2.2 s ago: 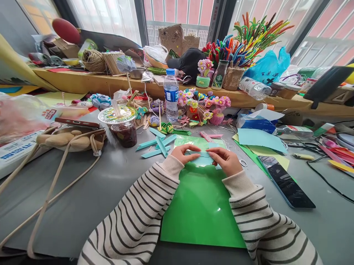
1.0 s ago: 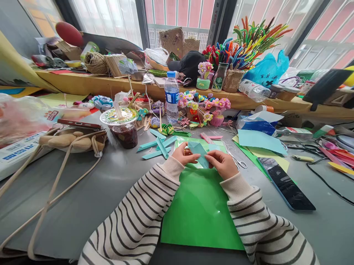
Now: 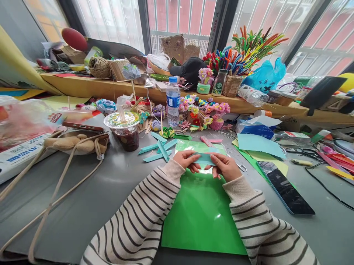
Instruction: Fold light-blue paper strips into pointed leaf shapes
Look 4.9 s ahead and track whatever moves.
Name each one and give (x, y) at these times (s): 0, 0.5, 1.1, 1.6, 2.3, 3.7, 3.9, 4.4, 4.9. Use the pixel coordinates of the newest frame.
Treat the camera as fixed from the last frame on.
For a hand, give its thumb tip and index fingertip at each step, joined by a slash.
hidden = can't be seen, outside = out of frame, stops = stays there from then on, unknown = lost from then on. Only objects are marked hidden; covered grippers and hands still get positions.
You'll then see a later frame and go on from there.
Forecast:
left hand: (203, 156)/(201, 157) (201, 152)/(201, 160) (200, 152)/(201, 158) (203, 157)/(202, 157) (203, 158)/(200, 156) (202, 158)/(199, 157) (202, 159)/(199, 157) (201, 158)/(196, 150) (199, 153)/(194, 149)
right hand: (212, 156)/(204, 155) (209, 160)/(201, 155) (209, 160)/(202, 156) (209, 157)/(202, 157) (207, 159)/(204, 162) (207, 159)/(205, 163) (207, 160)/(205, 163) (207, 159)/(207, 162) (207, 160)/(208, 161)

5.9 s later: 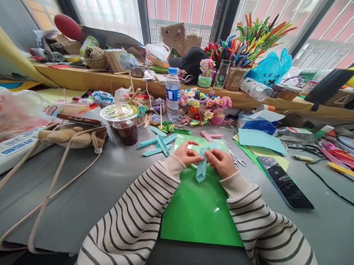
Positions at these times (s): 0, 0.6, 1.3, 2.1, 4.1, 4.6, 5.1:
light-blue folded paper strip: (202, 166) (200, 161) (198, 156) (200, 159) stops
left hand: (205, 159)/(198, 146) (204, 159)/(196, 146) (202, 152)/(193, 143) (200, 148)/(190, 138) unknown
right hand: (205, 153)/(206, 159) (203, 156)/(204, 161) (270, 175)/(296, 170) unknown

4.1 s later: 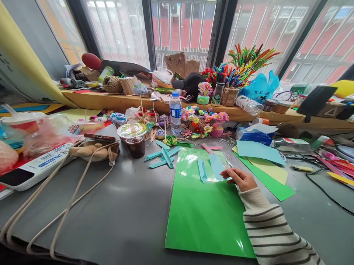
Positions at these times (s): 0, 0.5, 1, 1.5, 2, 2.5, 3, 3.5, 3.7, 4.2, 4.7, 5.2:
right hand: (228, 170)/(223, 173) (228, 170)/(223, 174) (213, 173)/(203, 165) (205, 172)/(202, 167) (214, 163)/(211, 160) (210, 169)/(208, 167) (209, 167)/(207, 167) (206, 169)/(204, 167) (204, 170)/(203, 167) (205, 170)/(204, 169) stops

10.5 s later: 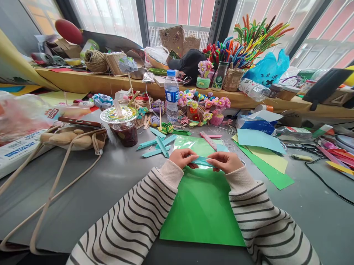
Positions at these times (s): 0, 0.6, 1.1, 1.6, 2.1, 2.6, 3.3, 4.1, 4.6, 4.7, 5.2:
light-blue folded paper strip: (202, 160) (202, 160) (202, 160) (202, 163) (202, 162) (201, 162) (202, 161) (203, 157) (203, 155) (202, 154) (195, 148)
left hand: (201, 157)/(198, 158) (200, 157)/(197, 157) (200, 157)/(197, 157) (202, 160)/(199, 160) (200, 158)/(198, 159) (202, 160)/(200, 160) (200, 156)/(196, 159) (196, 151)/(194, 154) (195, 149)/(193, 152) (196, 148)/(194, 151) (199, 152)/(195, 153)
right hand: (208, 160)/(208, 160) (206, 163)/(206, 158) (208, 160)/(207, 159) (206, 162)/(205, 162) (207, 159)/(207, 162) (204, 159)/(203, 162) (208, 158)/(208, 162) (214, 156)/(213, 159) (218, 151)/(213, 153) (213, 154)/(211, 157) (203, 156)/(201, 161)

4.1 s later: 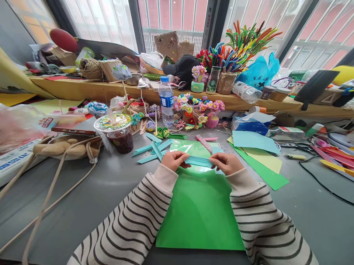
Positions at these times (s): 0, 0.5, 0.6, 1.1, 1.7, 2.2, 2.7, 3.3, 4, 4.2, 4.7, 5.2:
light-blue folded paper strip: (199, 161) (198, 159) (197, 159) (190, 153) (189, 156) (193, 161) (196, 158) (196, 161) stops
left hand: (191, 156)/(190, 159) (190, 154)/(189, 156) (191, 153)/(190, 155) (194, 156)/(191, 157) (194, 157)/(187, 164) (195, 159)/(193, 165) (195, 159)/(195, 158) (196, 159)/(194, 159) (196, 158)/(196, 160) (196, 160)/(196, 160) stops
right hand: (209, 160)/(209, 163) (213, 155)/(209, 157) (208, 157)/(207, 160) (198, 160)/(197, 165) (193, 166)/(195, 168) (199, 159)/(198, 164) (203, 156)/(205, 156) (201, 158)/(198, 158) (201, 159)/(198, 161) stops

